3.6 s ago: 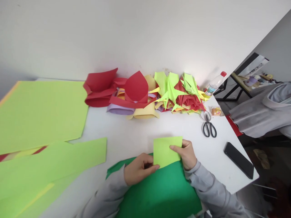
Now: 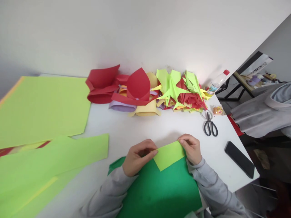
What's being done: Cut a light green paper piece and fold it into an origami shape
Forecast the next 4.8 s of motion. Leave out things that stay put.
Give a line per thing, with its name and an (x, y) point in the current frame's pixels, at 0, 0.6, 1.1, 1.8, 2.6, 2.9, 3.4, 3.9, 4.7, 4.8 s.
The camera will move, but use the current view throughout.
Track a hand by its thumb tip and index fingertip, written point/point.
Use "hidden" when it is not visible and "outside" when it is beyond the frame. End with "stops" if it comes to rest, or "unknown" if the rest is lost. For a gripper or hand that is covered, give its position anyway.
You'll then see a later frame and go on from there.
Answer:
light green folded paper square: (169, 155) (170, 157) (167, 161) (169, 160) (169, 159) (168, 160) (165, 174) (165, 175) (164, 172) (164, 177)
left hand: (157, 151)/(157, 151) (158, 153)/(158, 155) (159, 151)/(159, 155) (159, 151)/(158, 155) (158, 151)/(153, 155) (151, 144)/(145, 154) (163, 160)/(160, 162) (163, 156)/(161, 161) (161, 154)/(158, 159) (163, 157)/(160, 161)
right hand: (179, 140)/(178, 142) (178, 150)/(174, 146) (171, 148)/(171, 150) (171, 147)/(172, 147) (172, 146)/(173, 147) (173, 147)/(173, 147) (164, 157)/(164, 157) (164, 157)/(164, 157) (167, 152)/(169, 155) (164, 157)/(168, 160)

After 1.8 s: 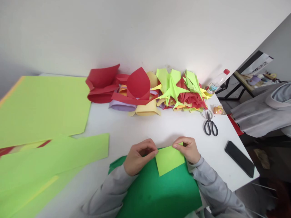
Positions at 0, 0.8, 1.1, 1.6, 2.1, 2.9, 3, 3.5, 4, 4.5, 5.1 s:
light green folded paper square: (169, 159) (169, 159) (168, 159) (164, 173) (165, 175) (164, 171) (164, 177) (162, 183) (156, 177) (154, 173) (152, 170)
left hand: (159, 150)/(158, 155) (158, 150)/(153, 154) (151, 143)/(145, 153) (163, 159)/(160, 161) (163, 155)/(161, 160) (161, 153)/(158, 158) (163, 156)/(160, 160) (164, 157)/(160, 162) (156, 147)/(151, 155) (159, 149)/(155, 156) (156, 145)/(150, 153)
right hand: (171, 146)/(172, 147) (172, 145)/(173, 146) (172, 146)/(173, 146) (164, 156)/(164, 156) (164, 156)/(164, 157) (167, 152)/(169, 154) (164, 156)/(168, 159) (163, 159)/(164, 163) (165, 158)/(168, 162) (165, 156)/(168, 160) (167, 152)/(170, 157)

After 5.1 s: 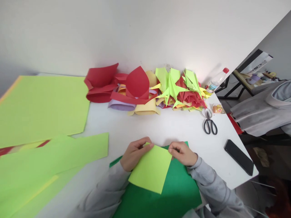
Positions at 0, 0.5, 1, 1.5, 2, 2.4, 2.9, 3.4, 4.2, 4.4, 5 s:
light green folded paper square: (151, 169) (155, 163) (161, 149) (162, 140) (162, 142) (164, 145) (165, 147) stops
left hand: (155, 144)/(150, 152) (154, 140)/(152, 148) (153, 141)/(153, 143) (158, 147)/(156, 137) (159, 149)/(160, 142) (156, 147)/(162, 144) (158, 165)/(164, 159) (157, 167)/(165, 162) (153, 170)/(164, 166) stops
right hand: (167, 151)/(170, 156) (168, 147)/(170, 150) (173, 139)/(174, 143) (173, 141)/(170, 135) (174, 141)/(169, 135) (175, 148)/(168, 147) (175, 152)/(170, 149) (171, 154)/(171, 147) (172, 158)/(172, 149) stops

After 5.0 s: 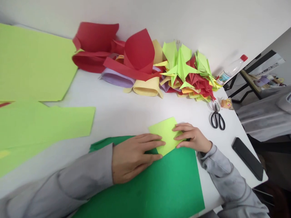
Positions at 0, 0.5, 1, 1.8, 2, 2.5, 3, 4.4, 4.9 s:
left hand: (150, 160)/(163, 160) (149, 160)/(162, 160) (148, 163)/(161, 163) (149, 163)/(163, 161) (149, 163)/(163, 161) (148, 163)/(163, 162) (148, 163)/(161, 163) (153, 159)/(168, 157) (153, 157)/(167, 156)
right hand: (177, 149)/(175, 142) (176, 148)/(175, 142) (170, 141)/(176, 135) (171, 127)/(176, 130) (172, 126)/(176, 130) (169, 126)/(176, 129) (171, 124)/(179, 126) stops

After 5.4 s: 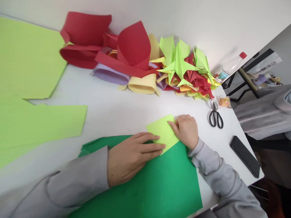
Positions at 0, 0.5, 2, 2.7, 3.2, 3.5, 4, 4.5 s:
left hand: (147, 157)/(164, 156) (149, 159)/(166, 155) (152, 158)/(166, 153) (152, 156)/(169, 150) (149, 158)/(168, 156) (146, 161)/(164, 161) (147, 155)/(167, 154) (156, 157)/(169, 149)
right hand: (169, 122)/(176, 125) (168, 122)/(176, 125) (171, 125)/(177, 127) (173, 126)/(166, 128) (166, 133)/(166, 128) stops

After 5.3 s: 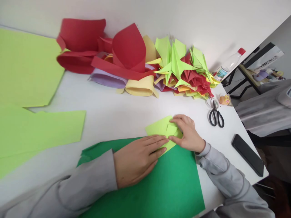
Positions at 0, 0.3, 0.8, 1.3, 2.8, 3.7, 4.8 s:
left hand: (157, 158)/(168, 151) (157, 158)/(168, 151) (157, 158)/(168, 152) (160, 163)/(167, 152) (161, 163)/(165, 155) (162, 170)/(158, 168) (160, 172)/(153, 175)
right hand: (170, 137)/(170, 122) (177, 129)/(174, 119) (174, 130)/(174, 118) (172, 135)/(172, 119) (179, 127)/(175, 115) (180, 127)/(175, 117) (164, 147)/(166, 117)

